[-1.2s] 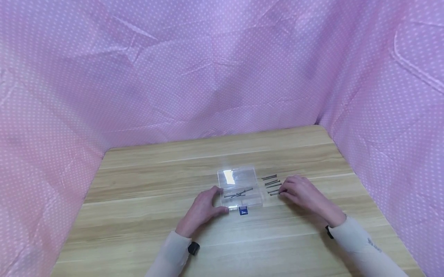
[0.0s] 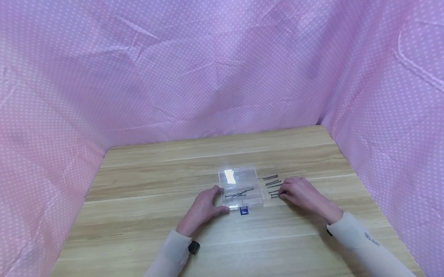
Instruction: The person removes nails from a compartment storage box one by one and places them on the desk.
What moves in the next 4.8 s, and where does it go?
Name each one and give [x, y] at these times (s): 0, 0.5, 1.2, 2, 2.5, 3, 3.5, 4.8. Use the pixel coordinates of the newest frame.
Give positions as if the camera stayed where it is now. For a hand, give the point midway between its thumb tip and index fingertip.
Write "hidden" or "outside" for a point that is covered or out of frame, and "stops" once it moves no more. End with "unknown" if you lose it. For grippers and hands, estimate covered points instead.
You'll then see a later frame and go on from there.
right hand: [280, 198] [280, 198] [280, 194] [271, 187] [261, 184] [249, 189] [243, 191] [240, 195]

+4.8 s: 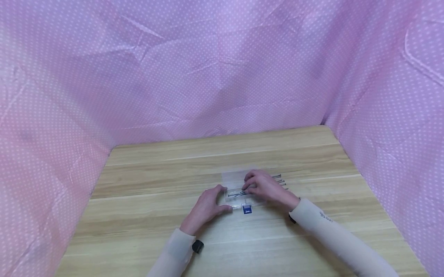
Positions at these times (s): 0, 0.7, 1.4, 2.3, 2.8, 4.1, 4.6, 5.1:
dark metal nail: [241, 193] [241, 193] [242, 193] [243, 189] [247, 186] [264, 177] [269, 174] [272, 170]
right hand: [243, 194] [243, 195] [244, 195] [246, 193] [250, 189] [265, 179] [271, 176] [275, 172]

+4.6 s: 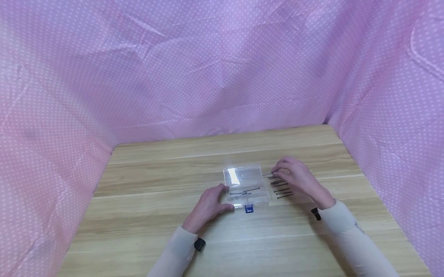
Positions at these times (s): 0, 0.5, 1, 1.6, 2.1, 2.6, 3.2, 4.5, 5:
right hand: [273, 175] [277, 171] [278, 170] [277, 170] [276, 170] [276, 170] [276, 173] [275, 172] [275, 166]

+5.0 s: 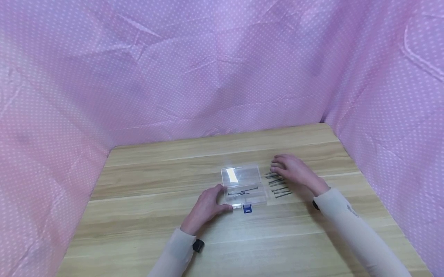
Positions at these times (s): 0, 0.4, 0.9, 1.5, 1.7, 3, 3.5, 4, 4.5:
right hand: [272, 165] [273, 165] [267, 170] [254, 177] [250, 179] [238, 192] stops

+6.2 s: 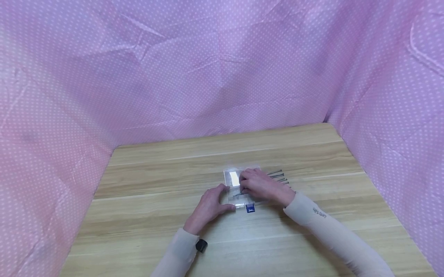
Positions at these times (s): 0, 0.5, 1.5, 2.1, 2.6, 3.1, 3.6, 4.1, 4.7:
dark metal nail: [241, 191] [242, 189] [249, 184] [255, 179] [261, 174] [266, 170] [269, 166] stops
right hand: [241, 194] [242, 192] [250, 184] [257, 180] [263, 176] [268, 170] [272, 166] [274, 166] [275, 166]

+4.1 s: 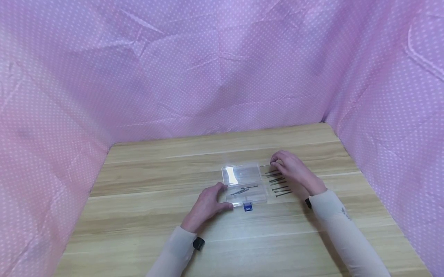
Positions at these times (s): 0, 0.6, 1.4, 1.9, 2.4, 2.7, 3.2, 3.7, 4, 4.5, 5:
right hand: [272, 165] [273, 165] [273, 166] [273, 167] [272, 167] [271, 164] [269, 159] [260, 164] [253, 170] [244, 177] [238, 186]

